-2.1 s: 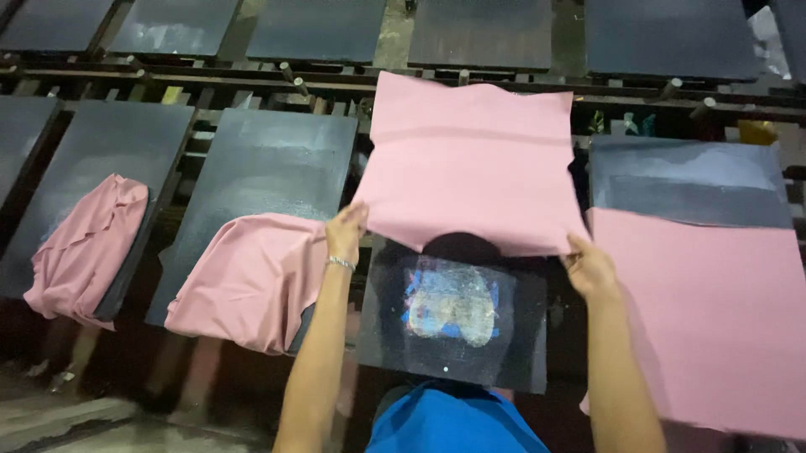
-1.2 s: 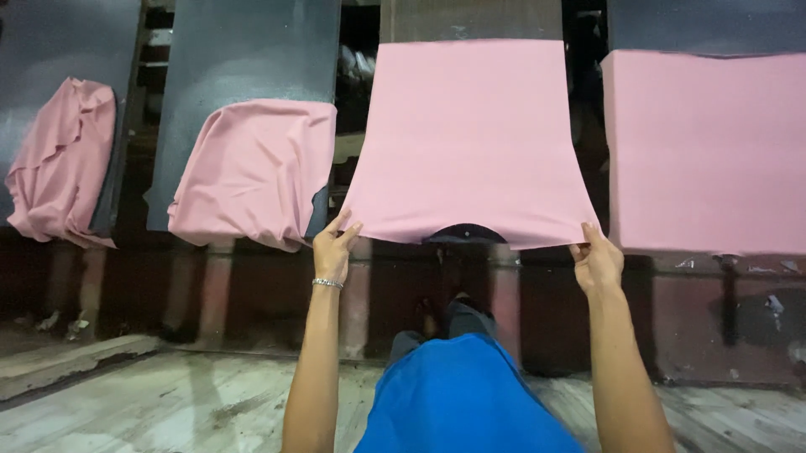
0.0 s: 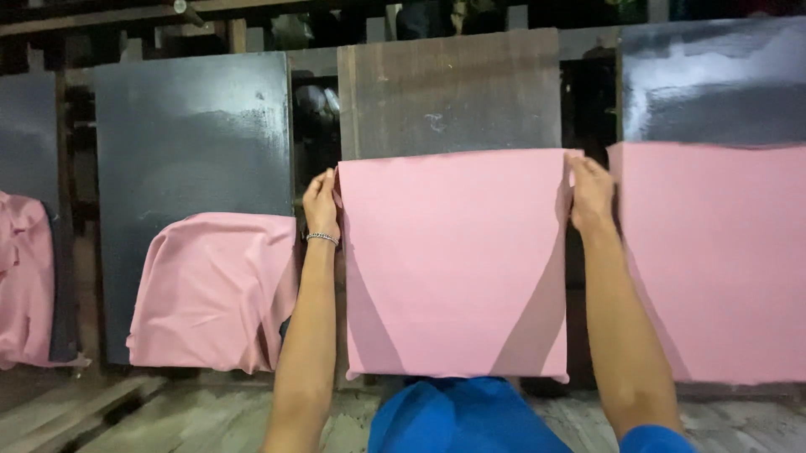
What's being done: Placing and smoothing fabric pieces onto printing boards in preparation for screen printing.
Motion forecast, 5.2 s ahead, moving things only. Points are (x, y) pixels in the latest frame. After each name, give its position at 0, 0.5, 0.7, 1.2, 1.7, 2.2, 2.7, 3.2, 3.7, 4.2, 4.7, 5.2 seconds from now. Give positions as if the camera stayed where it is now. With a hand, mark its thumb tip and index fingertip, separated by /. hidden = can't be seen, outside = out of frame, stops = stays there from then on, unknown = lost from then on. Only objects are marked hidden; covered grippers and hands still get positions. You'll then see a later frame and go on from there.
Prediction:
pink fabric shirt panel: (214, 293) (214, 293) (214, 293) (214, 293) (214, 293) (214, 293) (214, 293) (205, 333) (147, 137) (126, 107) (200, 199) (174, 274)
left hand: (332, 171)/(335, 172) (304, 161)/(297, 155) (294, 151)/(290, 148) (324, 141)/(315, 132) (436, 224)/(421, 190) (418, 276)/(405, 244) (280, 399)/(272, 380) (143, 416)/(134, 430) outside outside (112, 289)/(104, 270) (92, 361)/(80, 340)
right hand: (565, 156)/(565, 156) (608, 142)/(603, 141) (616, 137)/(607, 139) (583, 131)/(580, 140) (457, 241)/(462, 199) (446, 258)/(461, 218) (317, 414)/(331, 381) (298, 374)/(304, 363) (226, 54)/(217, 57) (251, 156)/(258, 147) (323, 274)/(336, 271) (300, 350)/(312, 347)

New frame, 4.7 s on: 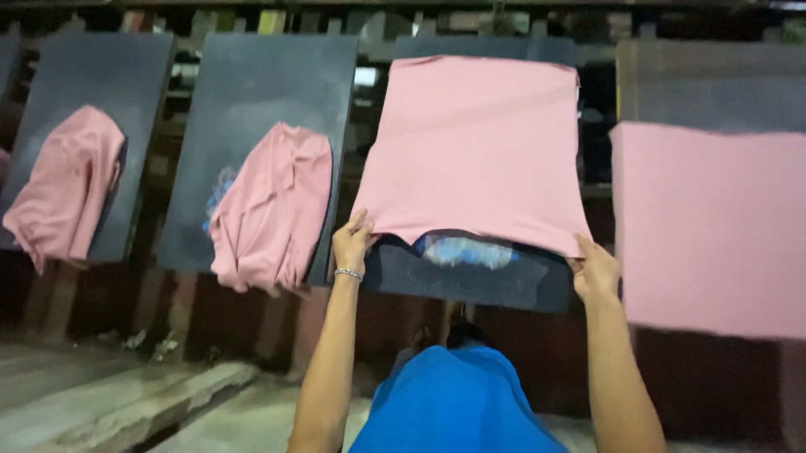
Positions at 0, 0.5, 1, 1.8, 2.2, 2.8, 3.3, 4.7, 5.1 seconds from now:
pink fabric shirt panel: (476, 151) (476, 201) (474, 210) stops
pink fabric shirt panel: (272, 208) (272, 208) (272, 208) (272, 208) (272, 208) (272, 208) (272, 208) (267, 105) outside
left hand: (372, 224)/(363, 208) (367, 283)/(352, 263) (368, 301)/(355, 283) (443, 249)/(426, 223) (451, 238)/(429, 207) (448, 192)/(429, 166) (423, 260)/(404, 231) (105, 56)/(103, 49) outside
right hand: (579, 233)/(580, 236) (590, 291)/(590, 293) (580, 306)/(581, 307) (481, 259)/(507, 232) (467, 246)/(490, 217) (449, 223)/(465, 198) (448, 162)/(477, 135) (306, 68)/(297, 66) outside

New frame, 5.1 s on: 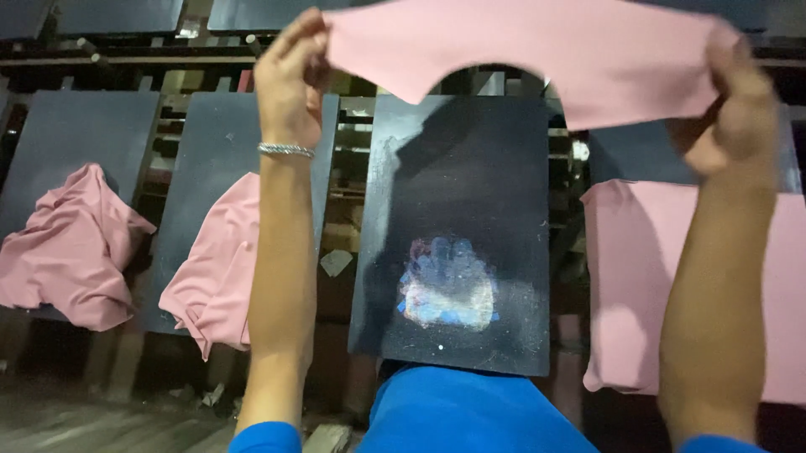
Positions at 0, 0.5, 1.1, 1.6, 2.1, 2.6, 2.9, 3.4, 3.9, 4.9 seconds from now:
pink fabric shirt panel: (523, 57) (457, 169) (453, 253) (453, 277) (453, 264) (454, 272) (456, 263) (455, 265) (465, 272) (465, 272)
pink fabric shirt panel: (220, 267) (220, 267) (220, 267) (220, 267) (220, 267) (220, 267) (220, 267) (220, 267) (220, 267) (225, 282)
left hand: (325, 41)/(319, 16) (357, 215)/(347, 203) (340, 328)/(326, 308) (339, 363)/(326, 342) (345, 327)/(339, 316) (359, 189)/(359, 194) (343, 174)/(342, 179) (355, 172)/(345, 168) (433, 317)/(430, 283) (178, 343)/(191, 356)
right hand: (724, 35)/(680, 28) (556, 237)/(557, 234) (564, 341)/(566, 343) (566, 373)/(568, 372) (558, 337)/(552, 341) (545, 199)/(547, 199) (576, 174)/(573, 183) (564, 170)/(570, 170) (453, 292)/(479, 269) (259, 365)/(262, 358)

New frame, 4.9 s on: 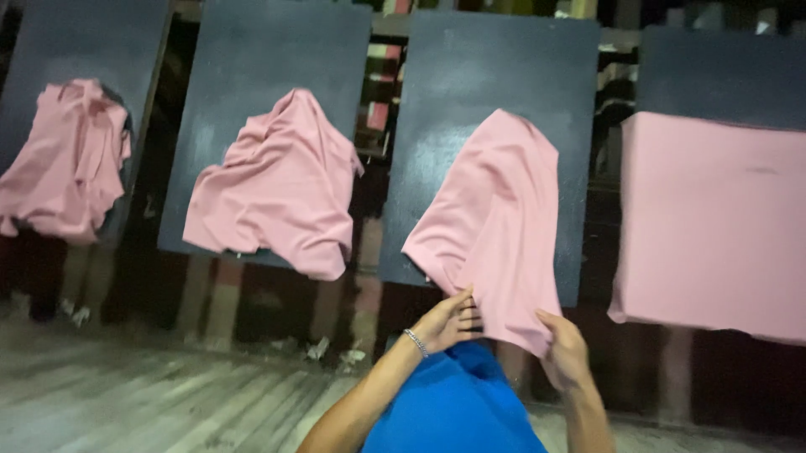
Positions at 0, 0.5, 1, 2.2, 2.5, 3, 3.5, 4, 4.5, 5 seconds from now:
pink fabric shirt panel: (491, 229) (606, 162) (560, 20) (479, 199) (478, 206) (477, 203) (481, 200) (485, 195) stops
left hand: (471, 290)/(476, 305) (425, 90)/(430, 86) outside (363, 269)/(354, 254) (363, 276)/(355, 262) (366, 277)/(358, 263) (374, 276)/(351, 263) (419, 286)/(420, 291) (417, 297)/(418, 309) (381, 277)/(383, 271)
right hand: (544, 317)/(535, 311) outside outside/(774, 15) (589, 289)/(586, 287) (586, 295)/(583, 293) (582, 297)/(578, 296) (583, 295)/(573, 300) (527, 305)/(527, 313) (535, 319)/(534, 320) (580, 295)/(568, 297)

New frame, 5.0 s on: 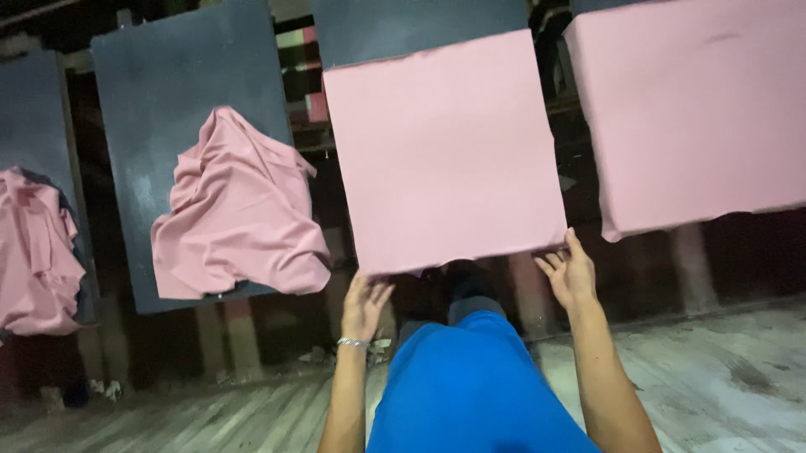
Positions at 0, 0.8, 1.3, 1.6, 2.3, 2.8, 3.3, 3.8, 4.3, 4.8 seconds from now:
pink fabric shirt panel: (443, 154) (443, 154) (445, 135) (444, 140) (445, 156) stops
pink fabric shirt panel: (239, 211) (239, 211) (239, 211) (239, 211) (239, 211) (239, 211) (239, 211) (239, 225) (157, 75) (121, 35)
left hand: (368, 273)/(369, 266) (331, 113)/(353, 129) (301, 62)/(303, 67) (310, 59)/(311, 60) (388, 106)/(363, 86) (415, 198)/(393, 173) (176, 261)/(141, 257) (143, 285)/(139, 290) outside outside
right hand: (568, 229)/(559, 234) (533, 65)/(522, 87) (569, 1)/(565, 12) (551, 0)/(548, 7) (478, 72)/(504, 40) (457, 127)/(489, 97) (320, 265)/(344, 249) (300, 266)/(316, 275) outside (248, 59)/(250, 41)

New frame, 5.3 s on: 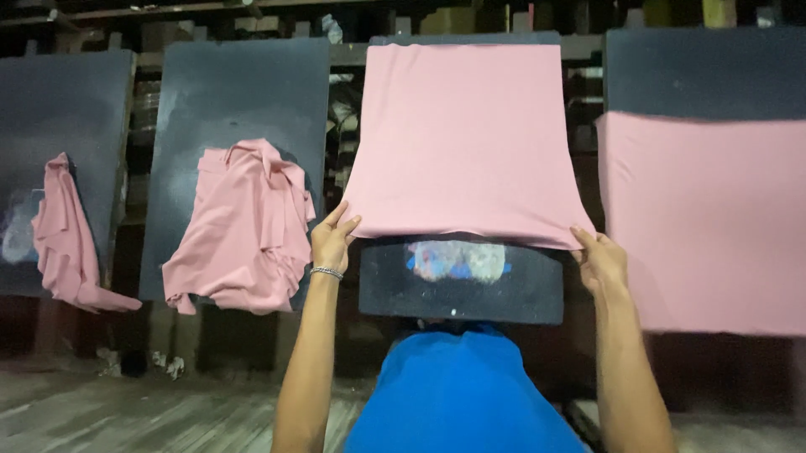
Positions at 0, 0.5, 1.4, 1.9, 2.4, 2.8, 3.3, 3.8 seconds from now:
pink fabric shirt panel: (466, 146) (461, 203) (464, 213) (464, 221) (466, 196) (465, 209) stops
left hand: (360, 218)/(344, 201) (348, 290)/(331, 264) (354, 262)/(357, 257) (364, 135)/(359, 137) (352, 121)/(353, 115) (358, 127)/(359, 123) (446, 212)/(436, 183) (362, 348)/(360, 328)
right hand: (575, 225)/(582, 230) (579, 291)/(582, 296) (581, 268)/(569, 277) (569, 136)/(569, 137) (606, 102)/(605, 109) (581, 106)/(581, 115) (453, 184)/(482, 157) (378, 310)/(400, 284)

